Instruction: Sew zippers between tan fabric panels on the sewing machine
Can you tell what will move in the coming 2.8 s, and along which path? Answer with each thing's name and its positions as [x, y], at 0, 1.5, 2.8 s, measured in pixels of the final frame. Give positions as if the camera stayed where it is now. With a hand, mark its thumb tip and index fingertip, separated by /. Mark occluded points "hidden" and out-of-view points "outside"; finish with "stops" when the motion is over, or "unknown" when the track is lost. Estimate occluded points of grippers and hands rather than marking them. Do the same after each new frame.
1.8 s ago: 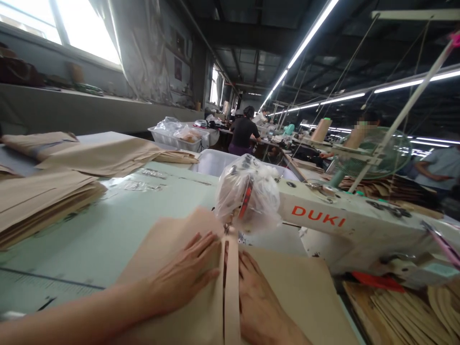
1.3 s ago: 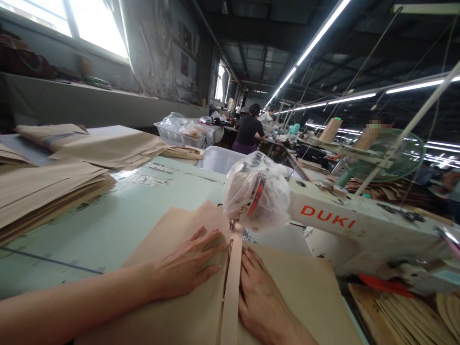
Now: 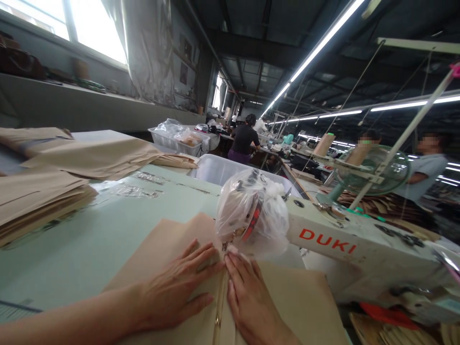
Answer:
tan fabric panel with zipper: [221, 299] outside outside
left hand: [207, 300]/[229, 267] outside outside
right hand: [233, 283]/[223, 260] outside outside

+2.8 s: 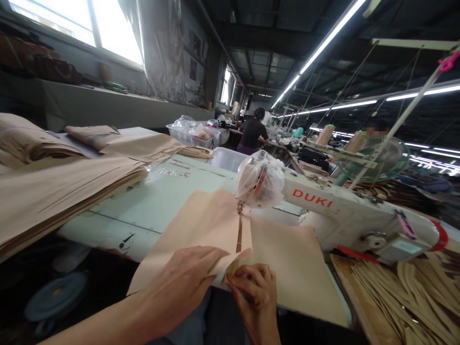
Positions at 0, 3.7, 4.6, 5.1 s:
tan fabric panel with zipper: [241, 247] [238, 212] [233, 203] [231, 198]
left hand: [213, 269]/[229, 272] [239, 239]/[247, 220] [236, 235]/[248, 212] [240, 231]/[250, 210]
right hand: [234, 279]/[228, 277] [251, 217]/[244, 213] [251, 215]/[247, 207] [250, 212]/[247, 205]

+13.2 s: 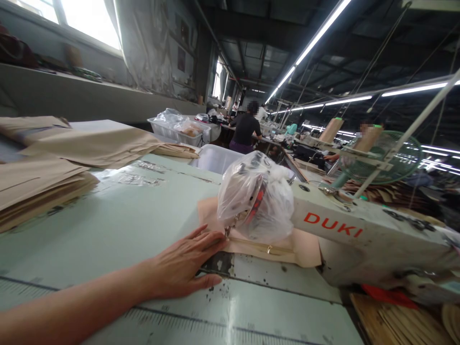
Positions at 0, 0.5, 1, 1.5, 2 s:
tan fabric panel with zipper: [259, 245] [258, 246] [259, 244] [272, 248] [276, 248]
left hand: [219, 283]/[230, 243] [221, 279]/[231, 243] [214, 278]/[234, 250] [210, 268]/[238, 243] [213, 272]/[236, 240]

